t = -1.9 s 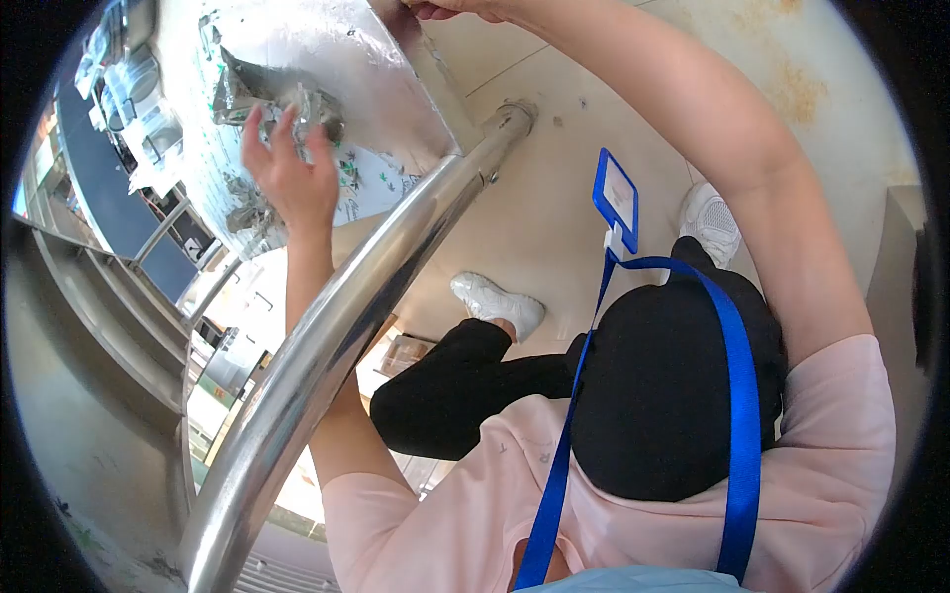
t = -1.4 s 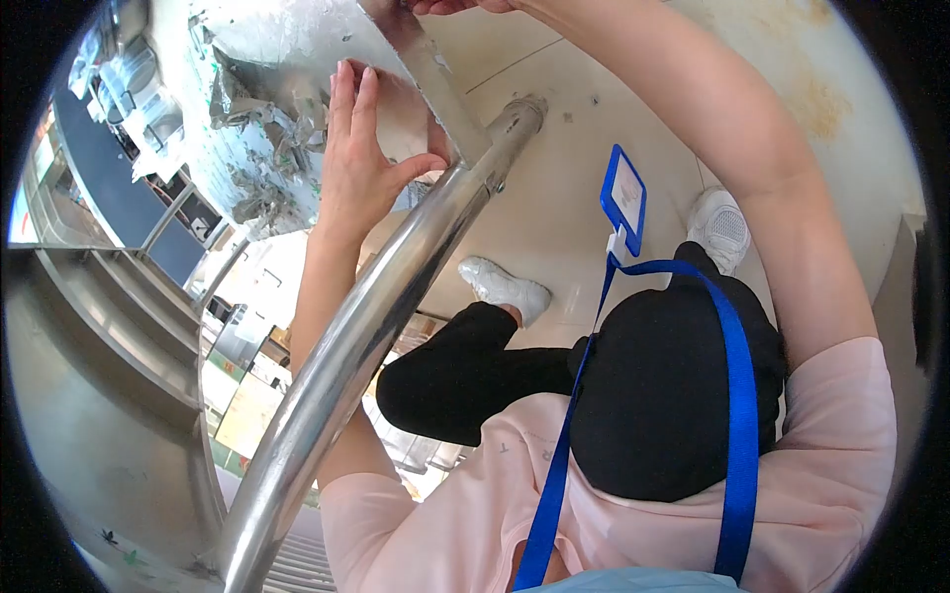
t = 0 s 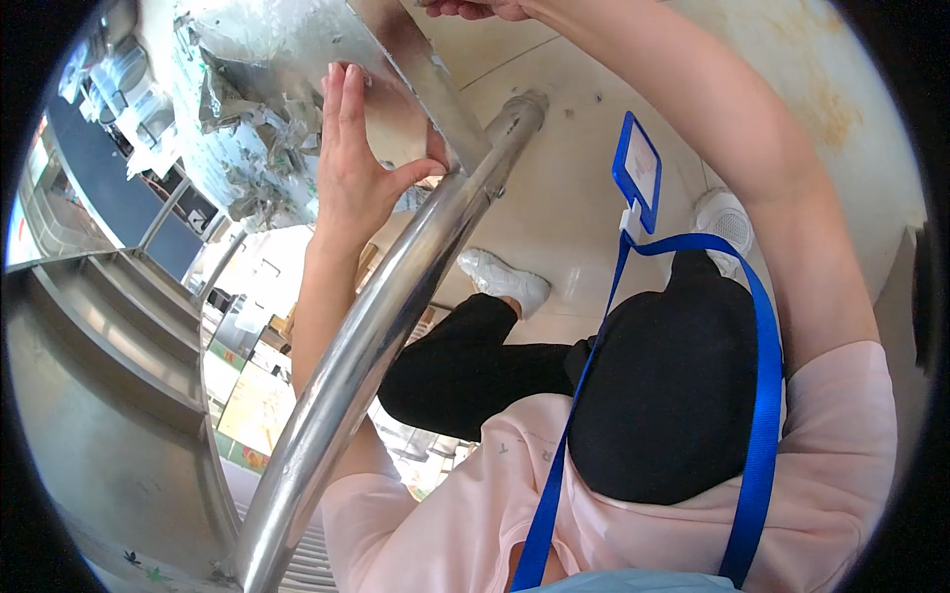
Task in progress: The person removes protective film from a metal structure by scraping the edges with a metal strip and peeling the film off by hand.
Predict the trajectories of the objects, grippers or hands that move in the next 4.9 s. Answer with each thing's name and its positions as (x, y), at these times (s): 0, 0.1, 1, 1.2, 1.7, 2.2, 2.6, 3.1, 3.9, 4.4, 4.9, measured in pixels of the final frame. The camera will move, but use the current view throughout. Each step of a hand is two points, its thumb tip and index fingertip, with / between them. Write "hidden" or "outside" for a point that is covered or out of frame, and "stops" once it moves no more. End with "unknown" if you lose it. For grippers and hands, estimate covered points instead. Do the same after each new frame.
right hand: outside/(427, 8) outside/(432, 4) (426, 34)/(436, 49) (427, 34)/(437, 49) (422, 18)/(408, 25) (419, 42)/(417, 51) (403, 3)/(405, 18) (395, 16)/(395, 29) (434, 45)/(450, 59) (437, 51)/(449, 65) (436, 40)/(461, 52)

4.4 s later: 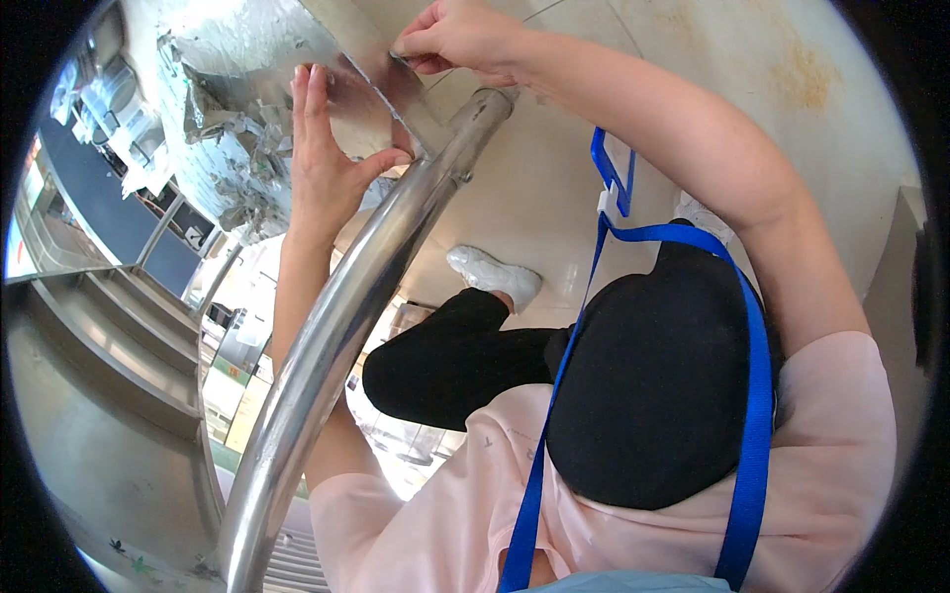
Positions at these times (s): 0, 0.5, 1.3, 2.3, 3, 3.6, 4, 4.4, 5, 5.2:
flat metal strip: hidden hidden (289, 227) (323, 212) (308, 259) (359, 164) (358, 144) (351, 128) (314, 121) (294, 130)
right hand: (399, 54)/(412, 67) (394, 43)/(419, 53) (202, 187)/(204, 178) (288, 59)/(288, 50) (408, 102)/(417, 107) (431, 109)/(432, 114) (418, 93)/(424, 99) (404, 81)/(412, 89) (378, 72)/(388, 81) (367, 65)/(381, 75)

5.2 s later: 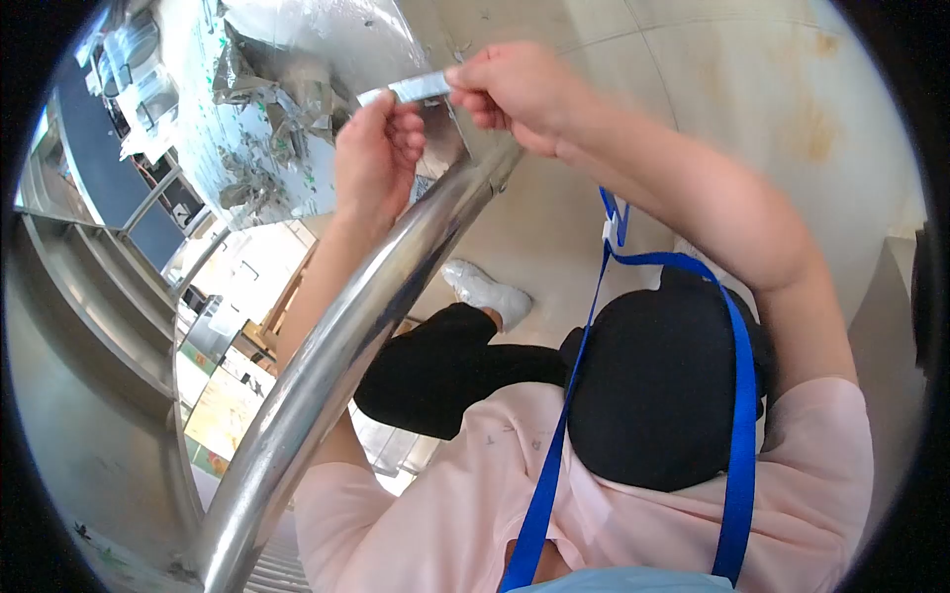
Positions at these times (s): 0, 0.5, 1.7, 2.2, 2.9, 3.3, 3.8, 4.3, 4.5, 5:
flat metal strip: (411, 89) (393, 59) (377, 29) outside (394, 109) (424, 189) (423, 174) (419, 177) (425, 171) (445, 144)
left hand: (379, 90)/(403, 101) (384, 59)/(408, 74) (368, 37)/(389, 46) (348, 2)/(367, 9) (433, 76)/(429, 34) (398, 151)/(376, 140) (413, 127)/(384, 124) (409, 122)/(371, 116) (409, 122)/(368, 115) (420, 117)/(381, 95)
right hand: (437, 58)/(448, 71) (450, 40)/(456, 54) (428, 10)/(433, 20) outside outside (483, 132)/(488, 141) (470, 122)/(475, 133) (470, 115)/(473, 128) (476, 117)/(478, 129) (477, 100)/(473, 117)

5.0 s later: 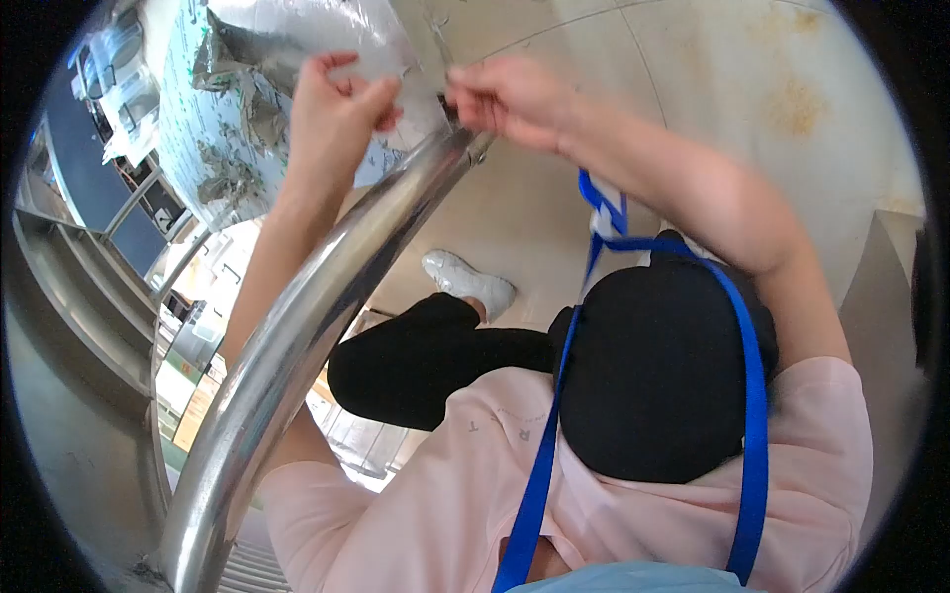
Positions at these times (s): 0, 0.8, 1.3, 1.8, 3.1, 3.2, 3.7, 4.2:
flat metal strip: (417, 82) (425, 89) (414, 113) hidden (426, 48) (422, 34) (428, 46) (417, 35)
left hand: (396, 84)/(358, 67) (409, 88)/(387, 63) (391, 112)/(365, 98) (318, 65)/(302, 61) (416, 36)/(397, 11) (424, 34)/(406, 9) (417, 39)/(407, 12) (406, 35)/(394, 10)
right hand: (455, 70)/(450, 87) (454, 78)/(454, 92) (441, 93)/(445, 110) outside (448, 33)/(467, 48) (445, 26)/(464, 40) (449, 38)/(470, 50) (440, 27)/(461, 39)

